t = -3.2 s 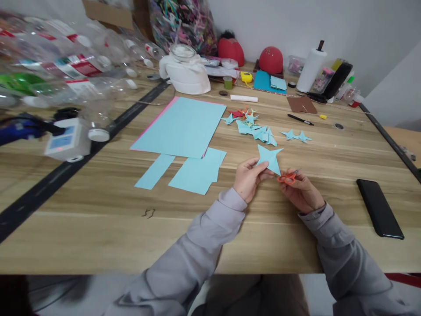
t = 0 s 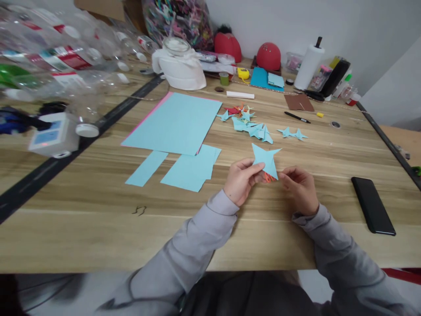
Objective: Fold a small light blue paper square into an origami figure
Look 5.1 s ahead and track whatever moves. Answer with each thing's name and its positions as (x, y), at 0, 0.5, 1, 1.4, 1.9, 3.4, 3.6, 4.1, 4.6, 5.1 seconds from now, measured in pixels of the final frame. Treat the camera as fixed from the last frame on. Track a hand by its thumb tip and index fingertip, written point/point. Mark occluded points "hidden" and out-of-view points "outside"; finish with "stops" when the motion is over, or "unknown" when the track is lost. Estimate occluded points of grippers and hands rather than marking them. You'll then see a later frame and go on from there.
light blue folded origami figure: (266, 160) (272, 166) (255, 156) stops
small orange-handled scissors: (271, 177) (273, 185) (283, 172) (273, 187) stops
left hand: (270, 166)/(268, 169) (277, 170)/(271, 178) (260, 158)/(256, 161) (262, 158)/(255, 158) (264, 160)/(255, 159) (262, 159)/(254, 161) stops
right hand: (277, 175)/(279, 176) (269, 186)/(268, 181) (279, 178)/(274, 177) (266, 197)/(268, 191) (265, 198)/(266, 194) stops

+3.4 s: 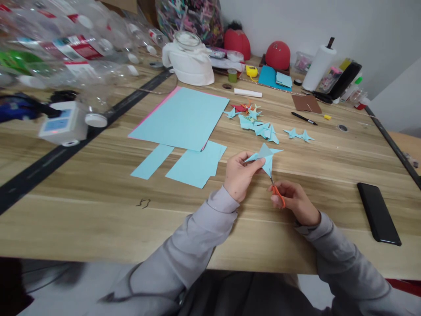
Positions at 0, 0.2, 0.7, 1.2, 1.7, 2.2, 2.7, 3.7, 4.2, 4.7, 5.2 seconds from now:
light blue folded origami figure: (264, 157) (264, 156) (264, 156) (263, 155) (262, 154) (263, 155) (264, 156) (256, 150) (260, 154) (264, 157) (265, 157)
small orange-handled scissors: (275, 189) (275, 189) (275, 189) (274, 189) (274, 189) (274, 189) (274, 189) (277, 188) (281, 181) (282, 179) (284, 179)
left hand: (269, 159)/(261, 161) (268, 159)/(259, 162) (267, 159)/(258, 163) (266, 158)/(258, 163) (267, 158)/(259, 162) (268, 159)/(259, 162) (270, 160)/(260, 164) (263, 152)/(252, 155) (267, 157)/(253, 157) (270, 161)/(257, 160) (270, 163)/(260, 161)
right hand: (269, 197)/(269, 194) (269, 198)/(269, 193) (268, 199)/(270, 193) (268, 199)/(269, 193) (267, 199)/(268, 193) (268, 201)/(269, 195) (268, 199)/(268, 194) (267, 200)/(272, 188) (274, 185)/(284, 179) (287, 187)/(285, 179) (286, 184)/(285, 185)

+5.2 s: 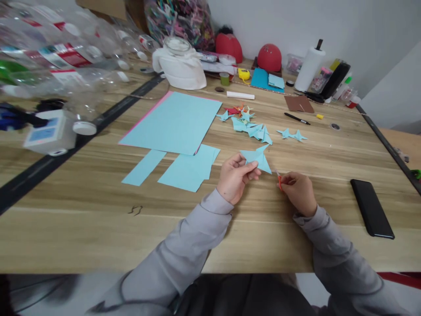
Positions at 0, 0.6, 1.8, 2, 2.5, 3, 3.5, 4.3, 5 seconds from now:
light blue folded origami figure: (257, 158) (252, 154) (280, 178) (278, 181) (274, 181) (275, 176) (277, 175) (280, 177) (277, 175)
small orange-handled scissors: (279, 179) (287, 169) (290, 164) stops
left hand: (262, 163)/(253, 162) (257, 161)/(251, 159) (278, 180)/(273, 181) (278, 177)/(270, 180) (277, 177)/(267, 183) (276, 177)/(268, 173) (278, 184)/(271, 182) (275, 186)/(276, 183) (276, 184)/(277, 183)
right hand: (281, 184)/(281, 185) (282, 174)/(282, 173) (271, 187)/(280, 167) (278, 178)/(284, 168) (292, 165)/(284, 166) (276, 178)/(277, 167) (276, 179)/(276, 175) (282, 176)/(282, 173) (278, 179)/(279, 175)

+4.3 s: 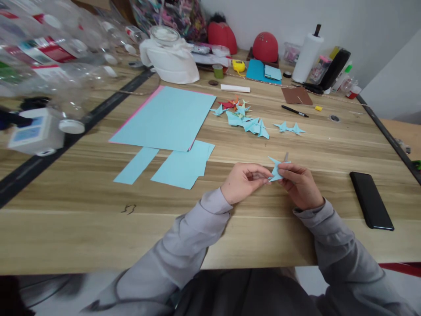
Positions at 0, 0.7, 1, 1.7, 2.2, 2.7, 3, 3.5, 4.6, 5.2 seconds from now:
light blue folded origami figure: (276, 171) (273, 170) (272, 170) (271, 171) (271, 171) (270, 170) stops
left hand: (272, 181)/(273, 178) (272, 179)/(273, 178) (275, 176)/(270, 177) (275, 173)/(264, 176) (273, 173)/(262, 174) (272, 172)/(261, 173) (272, 172)/(261, 173) (271, 170)/(261, 171) (274, 174)/(263, 167) (275, 175)/(265, 167)
right hand: (278, 170)/(279, 168) (274, 174)/(276, 169) (274, 174)/(275, 171) (273, 176)/(273, 172) (271, 178)/(272, 171) stops

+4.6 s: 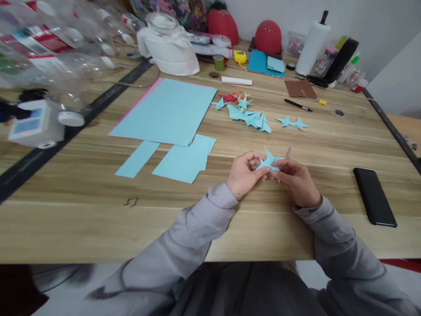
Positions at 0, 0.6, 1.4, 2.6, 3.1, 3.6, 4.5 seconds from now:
light blue folded origami figure: (269, 162) (270, 163) (271, 163) (270, 163) (272, 160) (272, 161) (278, 165)
left hand: (276, 170)/(265, 162) (277, 170)/(267, 162) (278, 172)/(268, 162) (277, 173)/(268, 163) (276, 167)/(268, 161) (274, 166)/(268, 161) (273, 174)/(277, 172)
right hand: (271, 172)/(272, 167) (271, 174)/(273, 168) (273, 173)/(274, 166) (273, 172)/(274, 166) (275, 169)/(277, 164) (275, 170)/(277, 164) (282, 164)/(282, 158)

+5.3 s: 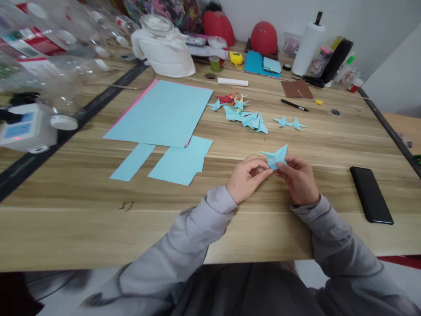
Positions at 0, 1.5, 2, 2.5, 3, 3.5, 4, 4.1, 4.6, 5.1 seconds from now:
left hand: (274, 172)/(271, 173) (272, 172)/(270, 174) (275, 170)/(268, 171) (274, 167)/(264, 172) stops
right hand: (277, 164)/(280, 161) (273, 169)/(281, 169) (269, 172)/(279, 166) (271, 169)/(279, 166) (271, 171)/(279, 169) (271, 170)/(280, 168) (272, 171)/(277, 163) (273, 170)/(277, 162) (277, 165)/(277, 161) unknown

